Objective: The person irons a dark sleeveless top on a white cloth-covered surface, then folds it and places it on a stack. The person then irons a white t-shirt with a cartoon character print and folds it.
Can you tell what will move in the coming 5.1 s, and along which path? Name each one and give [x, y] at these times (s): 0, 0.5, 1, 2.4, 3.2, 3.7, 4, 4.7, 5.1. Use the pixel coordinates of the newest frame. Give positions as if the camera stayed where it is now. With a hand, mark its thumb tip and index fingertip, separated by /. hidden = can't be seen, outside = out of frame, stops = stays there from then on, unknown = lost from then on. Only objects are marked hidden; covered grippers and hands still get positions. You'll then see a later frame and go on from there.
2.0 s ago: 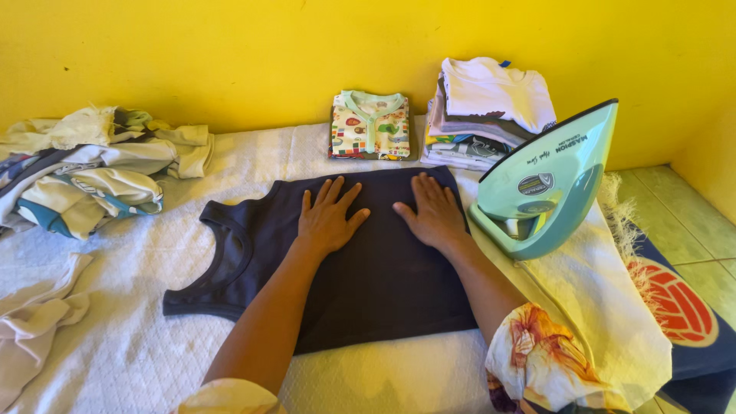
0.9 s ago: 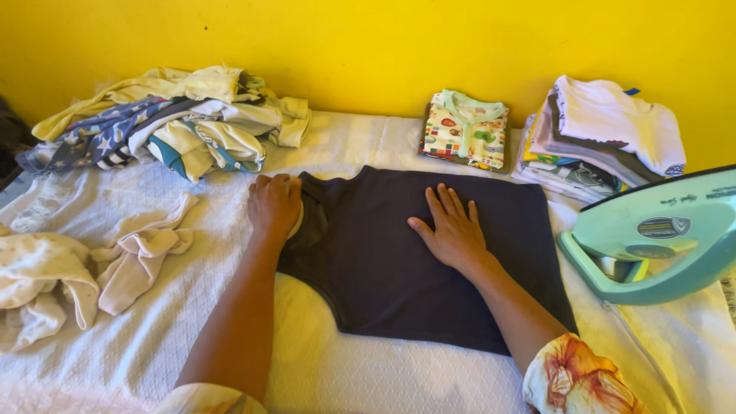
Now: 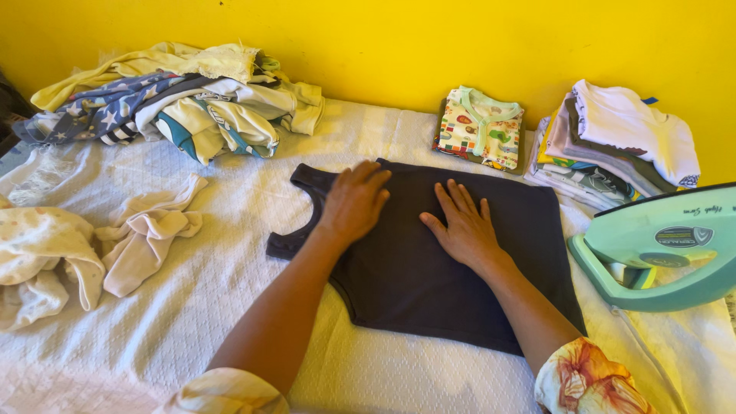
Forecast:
dark sleeveless top: [428, 251] [428, 251] [428, 251] [450, 265] [447, 258] [445, 257] [436, 250] stops
left hand: [386, 194]/[386, 172] [388, 201]/[384, 173] [296, 235]/[281, 215] [370, 341]/[364, 332] [371, 330]/[366, 314] [372, 344]/[364, 333] [394, 314]/[390, 288] [395, 342]/[390, 281] [464, 402]/[467, 336]
right hand: [423, 217]/[440, 184] [394, 208]/[404, 178] [349, 269]/[356, 222] [499, 357]/[504, 347] [443, 341]/[451, 329] [447, 352]/[451, 341] [447, 364]/[450, 350] [519, 385]/[509, 326] [690, 318]/[730, 322]

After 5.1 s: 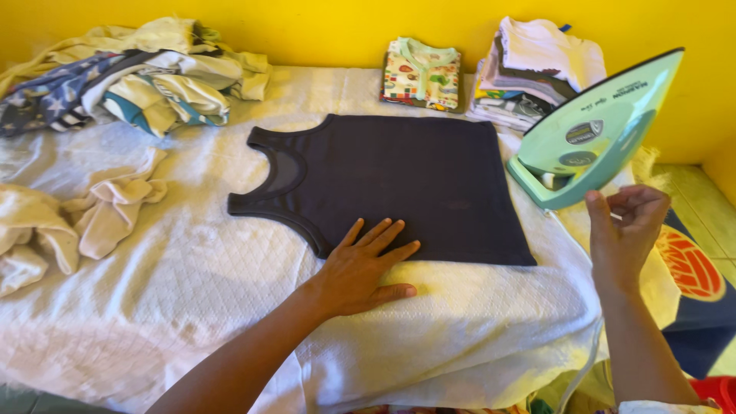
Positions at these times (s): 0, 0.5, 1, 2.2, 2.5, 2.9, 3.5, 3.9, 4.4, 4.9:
mint green clothes iron: [587, 138] [528, 124] [417, 202] [301, 189] [313, 189] [292, 192] [292, 194] [283, 191] [423, 189] [379, 161]
left hand: [414, 293]/[414, 243] [229, 189]/[214, 170] [229, 194]/[207, 165] [213, 193]/[189, 168] [210, 196]/[191, 169] [200, 198]/[184, 170] [200, 196]/[185, 170] [197, 195]/[187, 168] [223, 196]/[201, 171] [240, 130]/[232, 134]
right hand: [592, 196]/[624, 193] [546, 143]/[550, 133] [406, 188]/[413, 175] [296, 179]/[301, 160] [306, 178]/[318, 161] [284, 177]/[294, 160] [284, 179]/[291, 161] [277, 177]/[286, 160] [414, 170]/[419, 137] [371, 143]/[379, 115]

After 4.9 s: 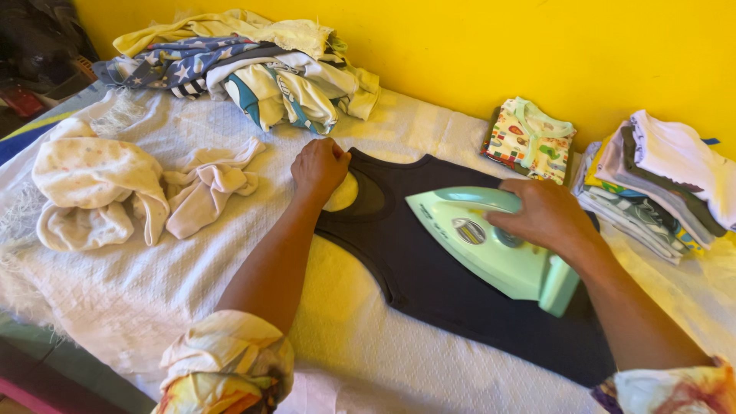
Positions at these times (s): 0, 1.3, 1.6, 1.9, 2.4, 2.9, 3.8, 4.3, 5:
mint green clothes iron: [492, 241] [423, 189] [411, 183] [440, 207] [429, 213] [538, 259] [504, 201] [636, 257] [590, 227]
left hand: [349, 156]/[339, 157] [338, 159]/[337, 148] [336, 156]/[335, 147] [353, 158]/[338, 150] [349, 160]/[339, 152] [426, 203]/[420, 172] [430, 211]/[417, 173] stops
right hand: [489, 219]/[503, 190] [420, 168]/[430, 156] [408, 163]/[418, 150] [442, 184]/[449, 176] [427, 192]/[434, 178] [537, 237]/[555, 210] [508, 181]/[518, 167] [638, 237]/[648, 220] [594, 211]/[602, 193]

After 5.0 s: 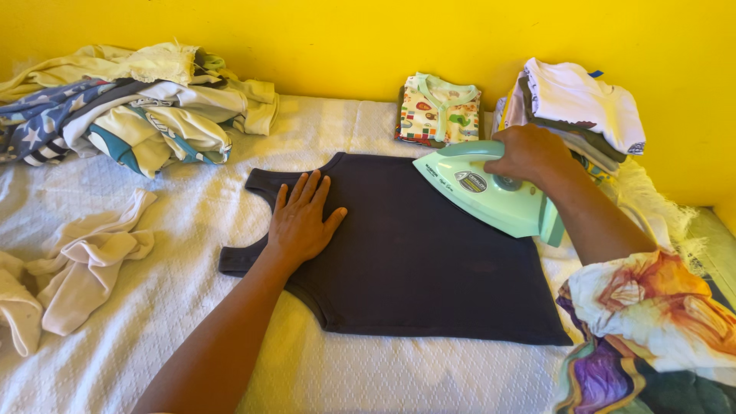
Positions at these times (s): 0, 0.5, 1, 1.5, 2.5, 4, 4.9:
mint green clothes iron: [492, 189] [494, 186] [459, 179] [538, 198] [540, 195] [506, 185] [534, 242]
left hand: [343, 212]/[323, 176] [344, 212]/[324, 175] [344, 212]/[324, 176] [345, 213]/[325, 177] [345, 213]/[329, 174] [402, 179]/[393, 152] [376, 314]/[364, 255]
right hand: [490, 174]/[495, 154] [490, 171]/[498, 150] [456, 163]/[460, 139] [535, 182]/[538, 160] [536, 180]/[542, 160] [504, 170]/[511, 153] [531, 226]/[532, 203]

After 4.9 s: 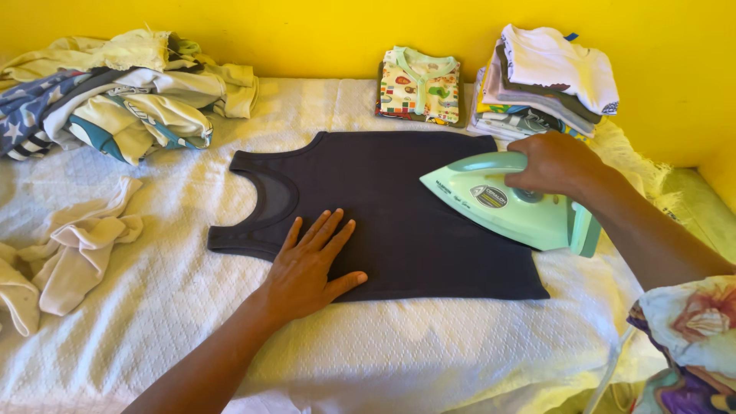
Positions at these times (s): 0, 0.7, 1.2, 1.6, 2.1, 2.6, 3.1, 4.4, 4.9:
mint green clothes iron: [513, 200] [483, 219] [481, 208] [443, 176] [444, 175] [463, 215] [481, 233] [448, 206] [450, 205]
left hand: [362, 277]/[347, 222] [393, 318]/[395, 286] [410, 319]/[408, 289] [463, 347]/[454, 302] [515, 350]/[490, 278] [484, 359]/[474, 294] [343, 335]/[339, 305] [421, 338]/[421, 315] [511, 343]/[500, 300]
right hand: [509, 185]/[510, 163] [482, 205]/[478, 176] [476, 194]/[475, 167] [442, 161]/[437, 133] [442, 162]/[437, 132] [463, 202]/[462, 181] [479, 218]/[477, 192] [447, 193]/[439, 160] [449, 192]/[443, 163]

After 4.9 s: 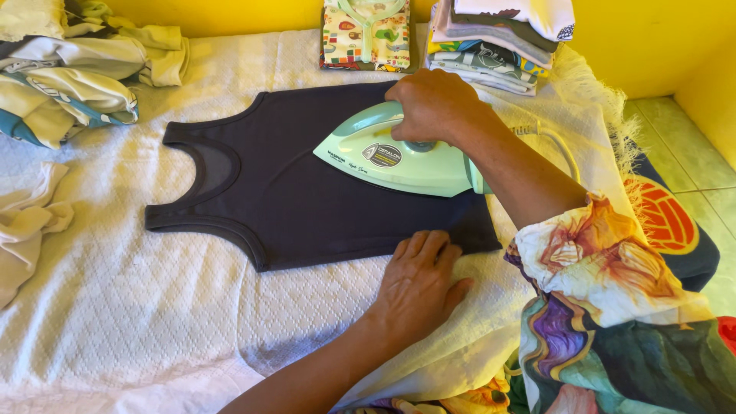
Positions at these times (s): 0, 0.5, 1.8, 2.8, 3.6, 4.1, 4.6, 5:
mint green clothes iron: [405, 153] [433, 188] [435, 216] [386, 215] [331, 237] [329, 236] [344, 241] [263, 220]
left hand: [468, 285]/[456, 244] [454, 295]/[443, 249] [302, 225]/[294, 213] [263, 171]/[250, 153] [249, 164]/[251, 150] [153, 146]/[194, 139] [122, 148]/[177, 136] [58, 147]/[127, 123]
right hand: [401, 139]/[394, 107] [435, 171]/[423, 136] [431, 206]/[427, 184] [381, 206]/[377, 181] [323, 228]/[319, 202] [320, 223]/[314, 186] [331, 225]/[336, 192] [245, 200]/[248, 166]

